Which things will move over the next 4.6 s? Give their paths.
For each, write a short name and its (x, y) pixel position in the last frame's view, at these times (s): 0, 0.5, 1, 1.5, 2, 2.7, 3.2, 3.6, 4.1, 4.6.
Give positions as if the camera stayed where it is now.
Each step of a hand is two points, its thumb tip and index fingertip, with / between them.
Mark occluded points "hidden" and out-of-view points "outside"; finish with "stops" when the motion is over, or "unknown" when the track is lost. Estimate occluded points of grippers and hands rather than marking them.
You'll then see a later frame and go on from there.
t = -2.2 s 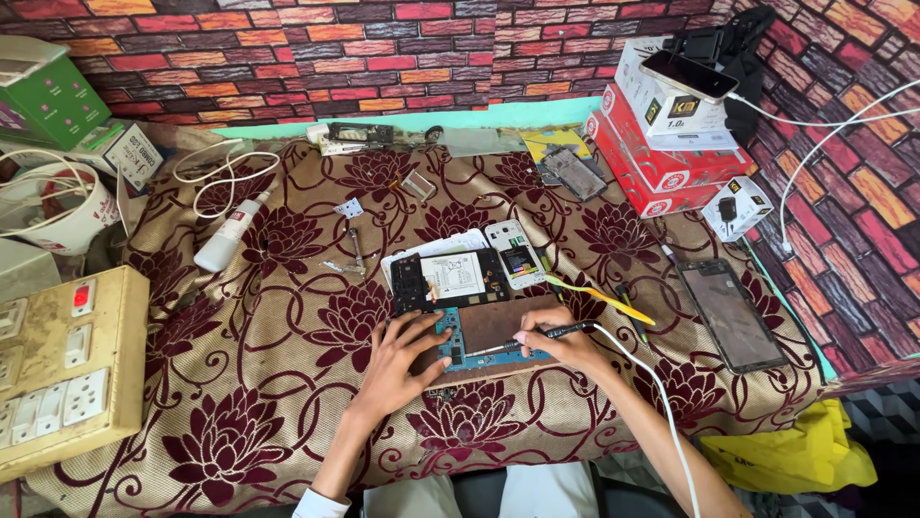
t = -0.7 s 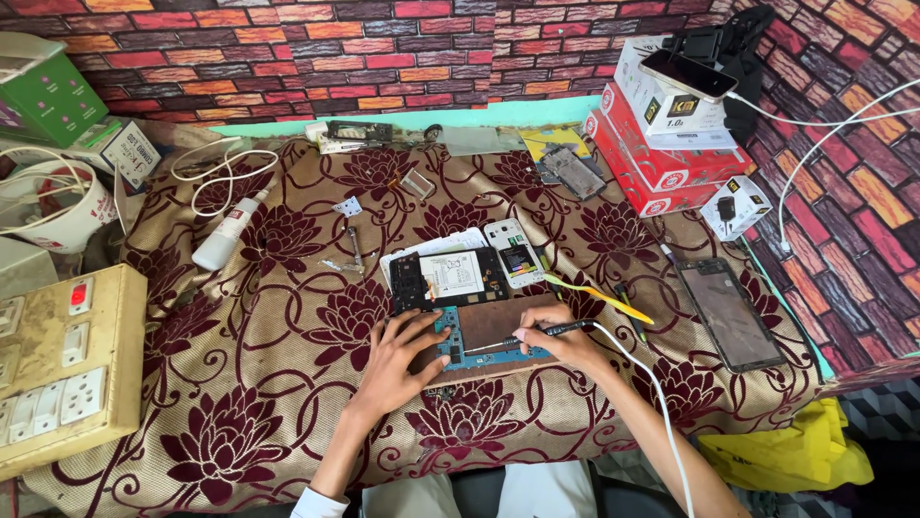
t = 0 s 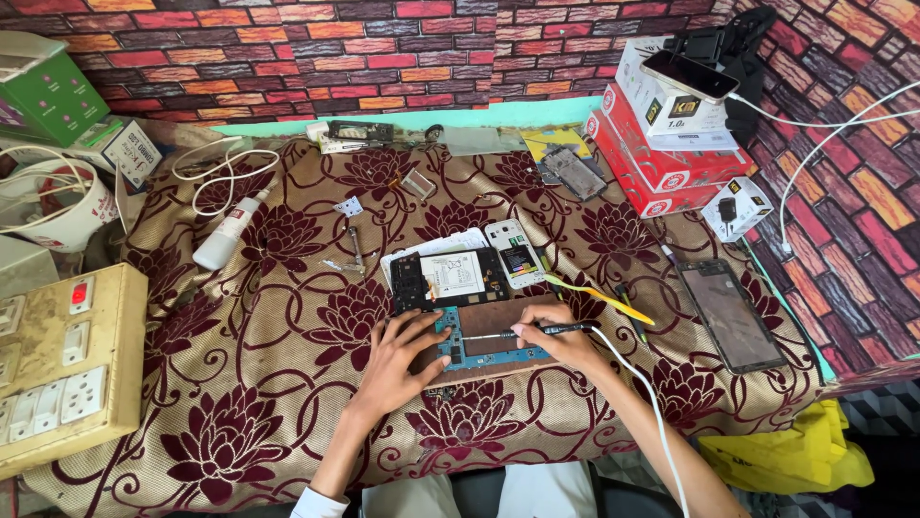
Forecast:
left hand: (449, 364)/(446, 337) (448, 364)/(445, 336) (448, 363)/(446, 336) (448, 363)/(445, 336) (448, 364)/(445, 337) (449, 364)/(446, 335) (450, 363)/(441, 319) (438, 349)/(441, 320) stops

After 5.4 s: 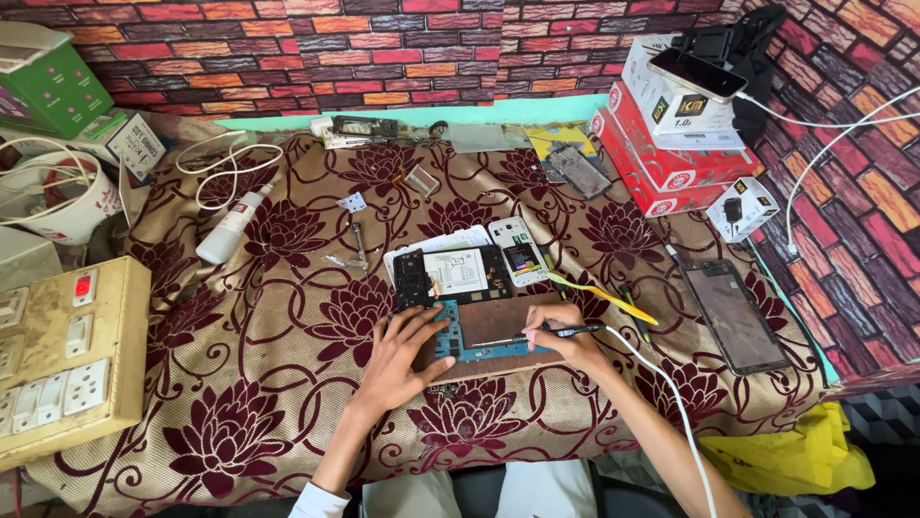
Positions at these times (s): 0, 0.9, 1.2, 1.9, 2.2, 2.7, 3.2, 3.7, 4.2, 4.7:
left hand: (454, 362)/(444, 320) (446, 359)/(451, 336) stops

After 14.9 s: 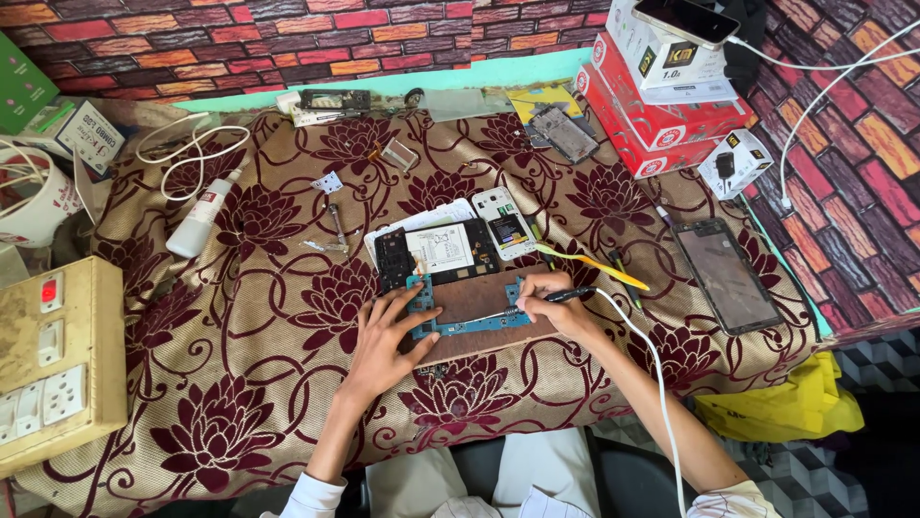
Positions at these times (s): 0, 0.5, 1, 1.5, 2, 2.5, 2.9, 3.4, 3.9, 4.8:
black soldering iron with white cord: (532, 304) (532, 304) (529, 305) (532, 304) (532, 304) (532, 304) (531, 303) (539, 299) (548, 296) (552, 321)
left hand: (437, 340)/(437, 316) (437, 340)/(437, 316) (436, 340)/(436, 316) (436, 340)/(436, 316) (436, 340)/(436, 316) (436, 339)/(436, 316) (436, 340)/(432, 317) (429, 337)/(424, 323) (423, 338)/(419, 325) (431, 337)/(428, 328)
right hand: (522, 305)/(527, 312) (521, 305)/(527, 312) (518, 307)/(523, 314) (519, 305)/(526, 312) (521, 306)/(527, 312) (522, 307)/(529, 313) (522, 307)/(529, 313) (528, 301)/(535, 306) (537, 298)/(542, 302) (539, 319)/(536, 322)

